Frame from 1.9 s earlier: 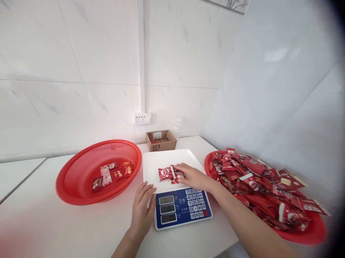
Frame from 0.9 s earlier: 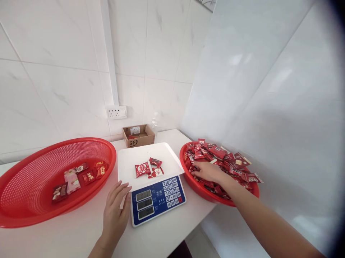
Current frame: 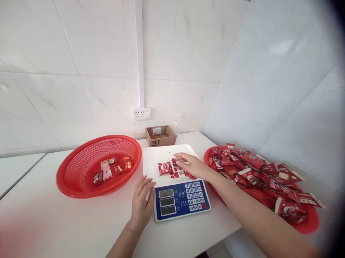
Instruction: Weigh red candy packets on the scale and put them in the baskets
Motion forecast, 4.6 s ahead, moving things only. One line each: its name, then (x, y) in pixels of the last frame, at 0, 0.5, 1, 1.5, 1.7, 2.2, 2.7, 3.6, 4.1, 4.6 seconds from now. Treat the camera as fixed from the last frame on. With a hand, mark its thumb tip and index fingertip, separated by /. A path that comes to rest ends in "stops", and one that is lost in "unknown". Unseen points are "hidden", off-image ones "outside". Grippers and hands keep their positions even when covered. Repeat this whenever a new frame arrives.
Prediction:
dark red candy packet: hidden hidden hidden (201, 157) (191, 161) (188, 162) (185, 162) stops
left hand: (152, 188)/(156, 185) (152, 189)/(155, 184) (152, 188)/(155, 184) (152, 188)/(156, 184) (152, 188)/(156, 184) (153, 188)/(157, 185) (152, 188)/(157, 185) (155, 189)/(158, 185) (189, 187)/(187, 175) (225, 181)/(224, 181)
right hand: (178, 161)/(174, 156) (215, 171)/(209, 165) (232, 169)/(224, 168) (203, 154)/(198, 153) (193, 158)/(189, 157) (172, 170)/(175, 157) (164, 177)/(163, 165) (221, 195)/(218, 183) (223, 202)/(218, 186) (226, 202)/(218, 190)

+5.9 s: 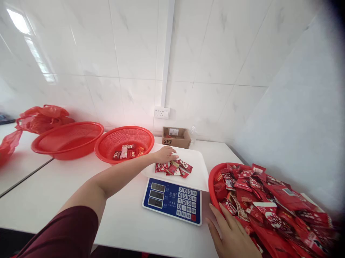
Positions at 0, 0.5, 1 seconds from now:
left hand: (178, 157)/(177, 155) (184, 170)/(183, 163) (184, 182)/(188, 171)

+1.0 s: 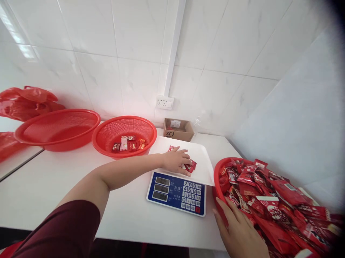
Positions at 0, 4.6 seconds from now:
left hand: (191, 177)/(194, 166) (170, 157)/(177, 155)

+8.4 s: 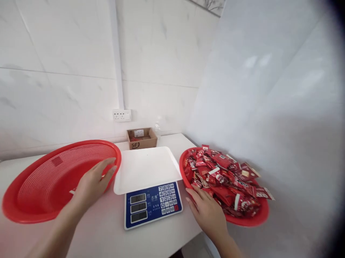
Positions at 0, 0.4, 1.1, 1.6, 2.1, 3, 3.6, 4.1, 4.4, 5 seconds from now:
white and gold candy packet: hidden hidden hidden hidden hidden hidden hidden (216, 169) (212, 174) (191, 156)
left hand: (113, 168)/(114, 163) (137, 208)/(141, 203) (142, 213)/(148, 210) (141, 210)/(146, 207) (139, 208)/(144, 205) (141, 210)/(146, 206) (141, 209)/(145, 205) stops
right hand: (190, 198)/(187, 190) (191, 197)/(187, 183) (188, 174)/(183, 170) (197, 174)/(196, 176) (184, 160)/(183, 154) (198, 186)/(196, 180) (194, 180)/(194, 177) (212, 169)/(211, 166) (208, 178)/(208, 167) (182, 157)/(184, 154)

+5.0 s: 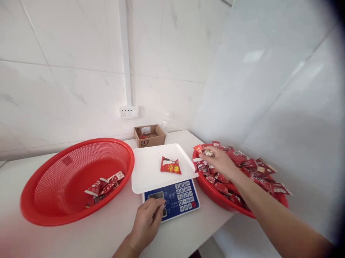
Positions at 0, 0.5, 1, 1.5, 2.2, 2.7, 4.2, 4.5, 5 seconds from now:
red and yellow candy packet: (171, 166) (171, 166) (171, 166) (171, 166) (171, 166) (160, 162) (163, 162) stops
small orange-red candy packet: (198, 149) (168, 154) (184, 166) (186, 169) (176, 173) stops
white and gold candy packet: (209, 153) (176, 157) (192, 163) (184, 163) (172, 163) hidden (169, 172) stops
left hand: (162, 205)/(166, 202) (161, 206)/(166, 203) (162, 206)/(167, 204) (161, 206)/(166, 204) (161, 207)/(166, 204) (161, 207)/(167, 204) (150, 201)/(154, 195) (152, 200)/(156, 195) (154, 201)/(157, 195)
right hand: (200, 154)/(200, 151) (169, 160)/(169, 157) (186, 165)/(184, 162) (187, 168)/(185, 169) (170, 158)/(168, 156) (160, 174)/(159, 164) (223, 190)/(220, 186) (220, 187)/(215, 176) (227, 172)/(222, 168)

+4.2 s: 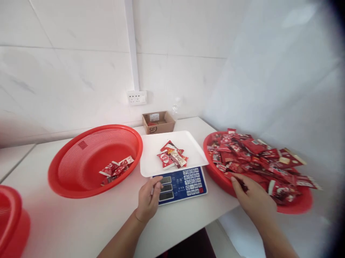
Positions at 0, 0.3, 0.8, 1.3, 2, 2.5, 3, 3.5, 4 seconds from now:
slim red and white candy packet: hidden hidden hidden hidden (188, 202) (188, 237) (189, 237) (194, 179) (182, 156)
left hand: (159, 184)/(162, 179) (160, 184)/(164, 179) (162, 184)/(165, 179) (163, 185)/(166, 180) (188, 208)/(191, 205) (194, 247)/(189, 247) (200, 249)/(184, 255) (179, 216)/(177, 206) (169, 216)/(168, 217)
right hand: (235, 179)/(232, 175) (232, 176)/(227, 164) (243, 161)/(237, 156) (242, 148)/(237, 150) (195, 201)/(190, 205) (187, 236)/(198, 246) (188, 236)/(199, 246) (198, 182)/(196, 187) (192, 158)/(183, 150)

